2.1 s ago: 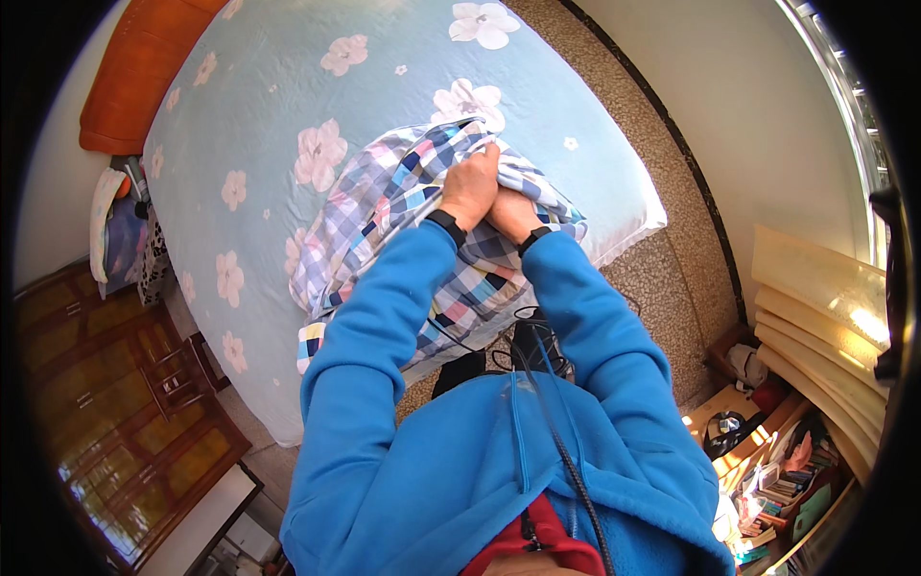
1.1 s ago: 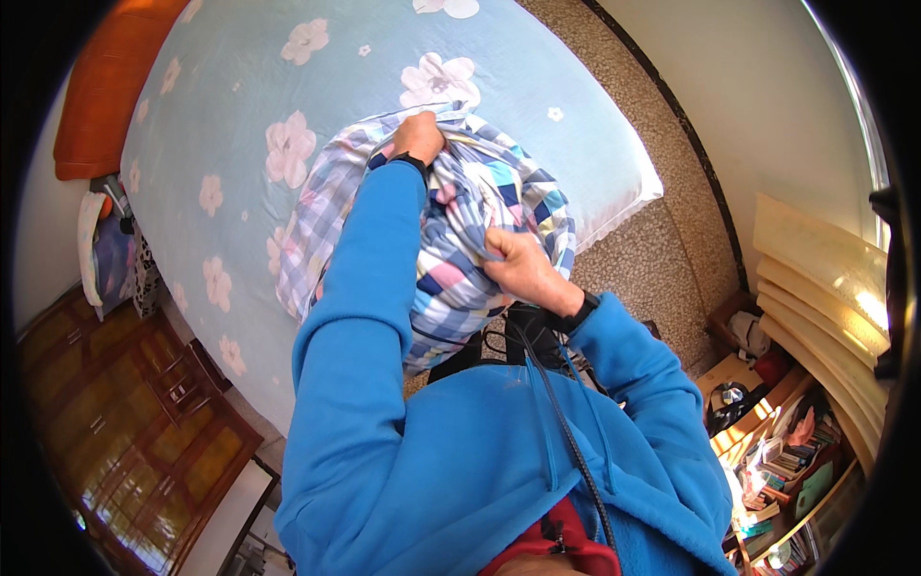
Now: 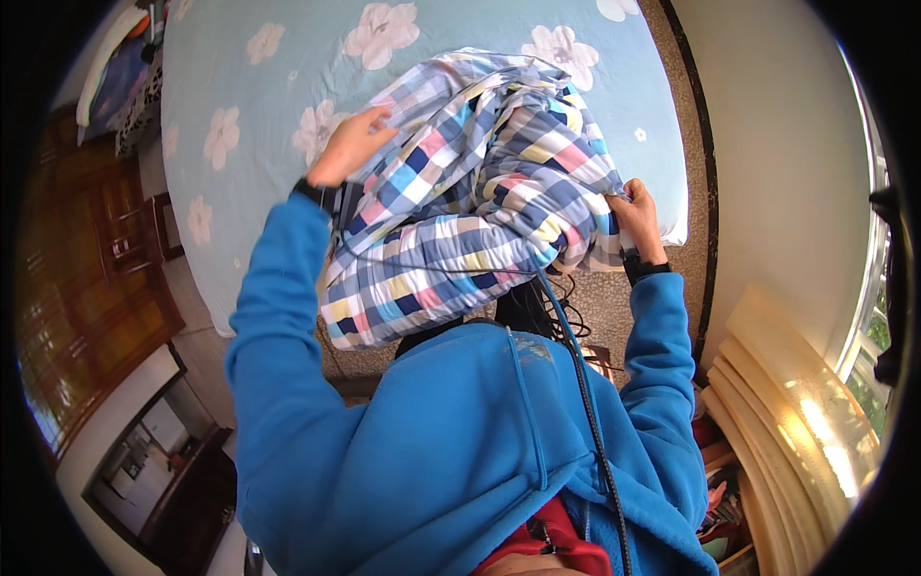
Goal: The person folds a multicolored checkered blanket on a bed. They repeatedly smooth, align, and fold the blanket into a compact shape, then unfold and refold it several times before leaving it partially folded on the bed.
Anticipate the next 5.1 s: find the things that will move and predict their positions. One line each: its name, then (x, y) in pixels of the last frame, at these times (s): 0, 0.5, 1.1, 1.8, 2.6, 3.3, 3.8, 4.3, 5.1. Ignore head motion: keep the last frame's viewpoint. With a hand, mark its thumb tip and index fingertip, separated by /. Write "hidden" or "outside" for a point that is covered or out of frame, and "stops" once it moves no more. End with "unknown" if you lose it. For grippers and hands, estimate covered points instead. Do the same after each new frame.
multicolored checkered blanket: (472, 194) (463, 191) (466, 183) (501, 180) (432, 207) (454, 190) (443, 187) (386, 155) (393, 166)
left hand: (397, 134)/(391, 117) (392, 281)/(392, 267) (516, 128)/(517, 103) (518, 95)/(512, 98) (331, 285)/(336, 286) (337, 254)/(363, 250) (352, 235)/(367, 234) (288, 199)/(299, 175) (343, 231)/(330, 216)
right hand: (609, 192)/(625, 199) (608, 168)/(620, 150) (536, 159)/(559, 160) (549, 208)/(569, 208) (553, 159)/(550, 136) (670, 189)/(679, 192) (578, 223)/(584, 199) (558, 135)/(541, 123) (447, 224)/(448, 221)

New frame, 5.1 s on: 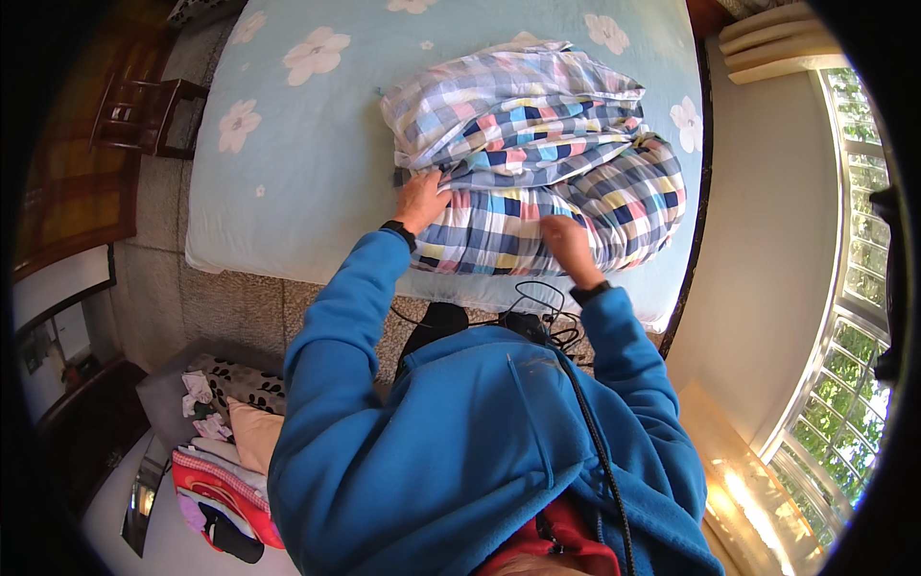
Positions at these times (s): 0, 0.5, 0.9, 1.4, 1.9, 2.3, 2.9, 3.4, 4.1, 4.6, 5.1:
multicolored checkered blanket: (530, 161) (501, 142) (495, 143) (487, 144) (476, 145) (484, 144) (507, 156) (523, 165) (543, 164) (551, 171) (564, 169)
left hand: (451, 190)/(441, 171) (492, 187)/(488, 178) (482, 191)/(480, 176) (454, 174)/(451, 157) (474, 180)/(468, 162) (458, 171)/(455, 161) (432, 163)/(435, 164) (421, 132)/(421, 125) (460, 236)/(445, 251) (464, 221)/(476, 228) (456, 231)/(455, 224)
right hand: (550, 226)/(551, 224) (485, 187)/(480, 184) (488, 180)/(485, 183) (484, 180)/(486, 187) (479, 176)/(478, 179) (470, 170)/(468, 168) (512, 234)/(523, 226) (583, 247)/(589, 250) (474, 239)/(484, 225) (639, 180)/(643, 176) (650, 193)/(647, 199)

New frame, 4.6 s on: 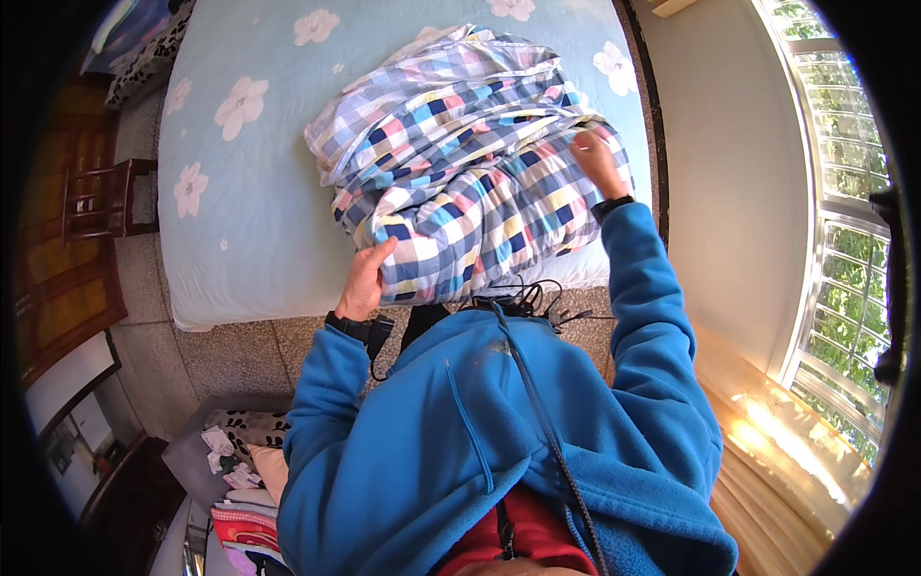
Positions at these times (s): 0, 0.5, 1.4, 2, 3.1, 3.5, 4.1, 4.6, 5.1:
multicolored checkered blanket: (463, 166) (484, 157) outside (442, 118) (443, 131) (421, 130) (379, 137) (393, 138) (438, 122)
right hand: (568, 145)/(572, 139) (587, 154)/(588, 160) (777, 20)/(764, 2) (583, 213)/(586, 210) (569, 185)/(577, 187) (510, 192)/(521, 193) (366, 135)/(361, 145) (372, 165)/(370, 172) (559, 171)/(556, 168)

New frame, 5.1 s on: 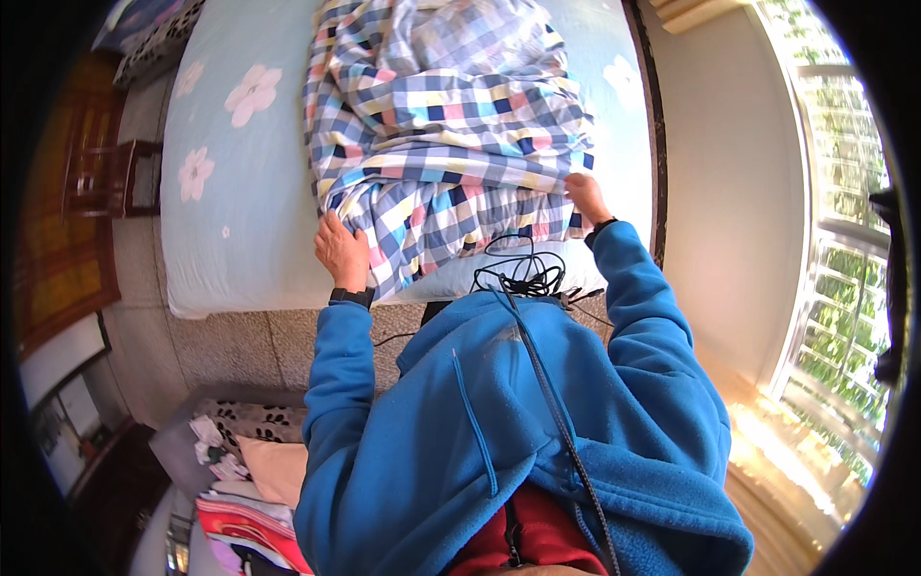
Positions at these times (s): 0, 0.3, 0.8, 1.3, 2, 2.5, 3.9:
multicolored checkered blanket: (449, 130) (460, 116) (492, 117) (530, 127) (475, 132) (443, 121) (421, 90)
left hand: (361, 229)/(343, 217) (477, 199)/(488, 177) (581, 191)/(589, 187) (567, 97)/(558, 95) (393, 178)/(384, 161) (368, 272)/(374, 275) (350, 269)/(342, 263)
right hand: (564, 185)/(561, 182) (582, 211)/(587, 212) (571, 211)/(569, 215) (582, 251)/(580, 246) (592, 211)/(585, 202) (568, 218)/(573, 223) (563, 217)/(574, 204)

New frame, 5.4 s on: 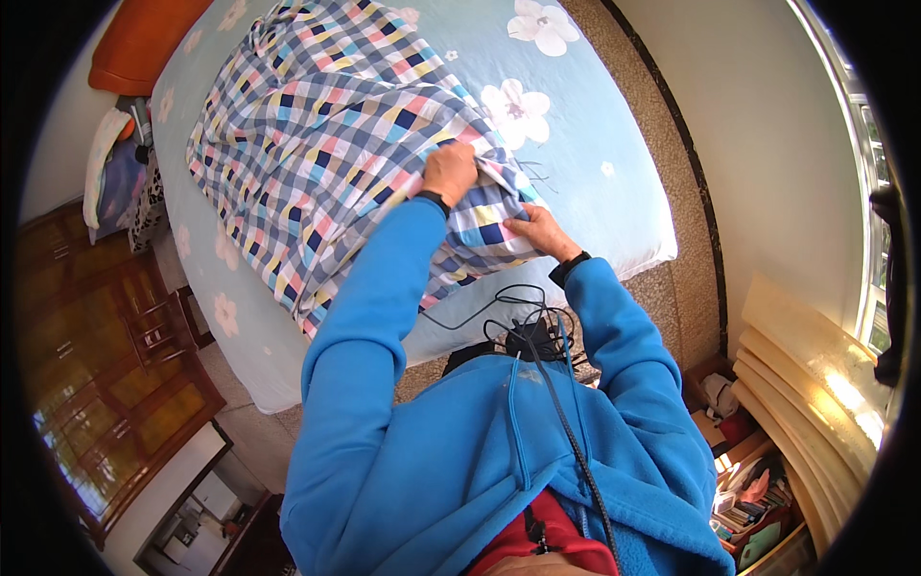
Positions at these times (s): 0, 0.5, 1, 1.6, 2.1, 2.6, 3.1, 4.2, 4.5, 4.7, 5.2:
multicolored checkered blanket: (360, 151) (373, 159) (361, 189) (337, 209) (291, 229) (273, 252) (280, 275) (336, 236) (354, 226) (355, 211) (349, 199)
left hand: (469, 156)/(469, 158) (394, 109)/(391, 111) (401, 264)/(402, 252) (325, 299)/(311, 302) (316, 288)/(299, 290) (285, 293)/(264, 292) (374, 365)/(365, 358) (339, 365)/(342, 364) (361, 386)/(365, 383) (340, 376)/(328, 377) (445, 219)/(464, 197)
right hand: (506, 222)/(504, 214) (529, 290)/(521, 282) (542, 268)/(544, 262) (535, 216)/(541, 207) (341, 295)/(339, 276) (290, 282)/(305, 285) (254, 238)/(259, 247) (412, 241)/(407, 235) (513, 192)/(523, 182) (500, 215)/(518, 214) (478, 263)/(485, 256)

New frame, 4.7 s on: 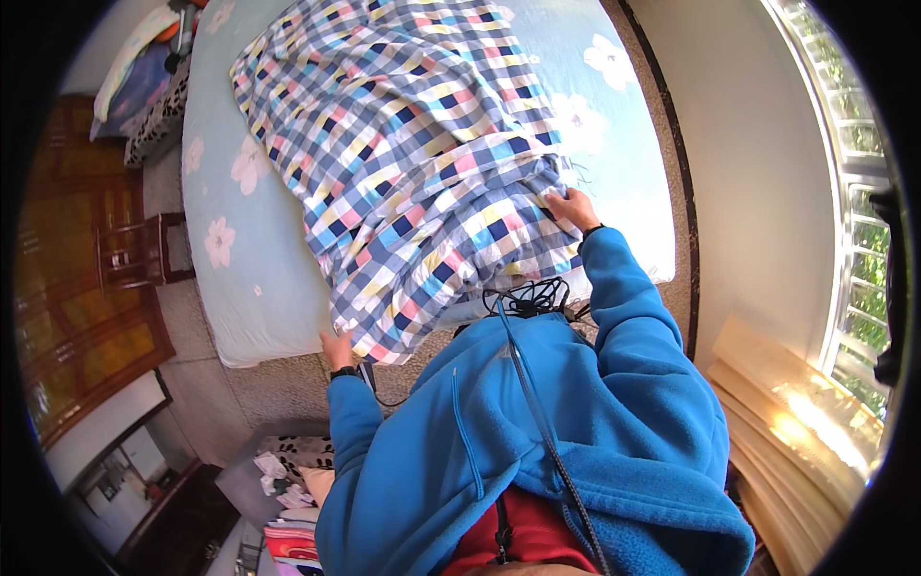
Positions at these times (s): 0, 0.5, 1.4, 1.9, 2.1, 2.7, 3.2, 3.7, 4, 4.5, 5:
multicolored checkered blanket: (417, 158) (444, 135) (459, 128) (453, 134) (449, 132) (437, 148) (423, 166) (424, 178) (419, 181) (373, 199) (360, 199)
left hand: (343, 326)/(327, 325) (520, 179)/(541, 165) (458, 87)/(457, 86) (512, 176)/(512, 182) (486, 192)/(489, 183) (500, 208)/(500, 191) (502, 219)/(494, 187) (357, 302)/(346, 298) (361, 295)/(356, 301) (389, 302)/(375, 292) (416, 310)/(396, 292)
right hand: (548, 197)/(560, 202) (537, 224)/(541, 221) (570, 261)/(575, 260) (535, 275)/(539, 266) (528, 279)/(534, 269) (528, 182)/(515, 178) (539, 173)/(533, 164) (590, 146)/(585, 147) (584, 149)/(585, 148) (401, 222)/(395, 202) (379, 282)/(376, 276)

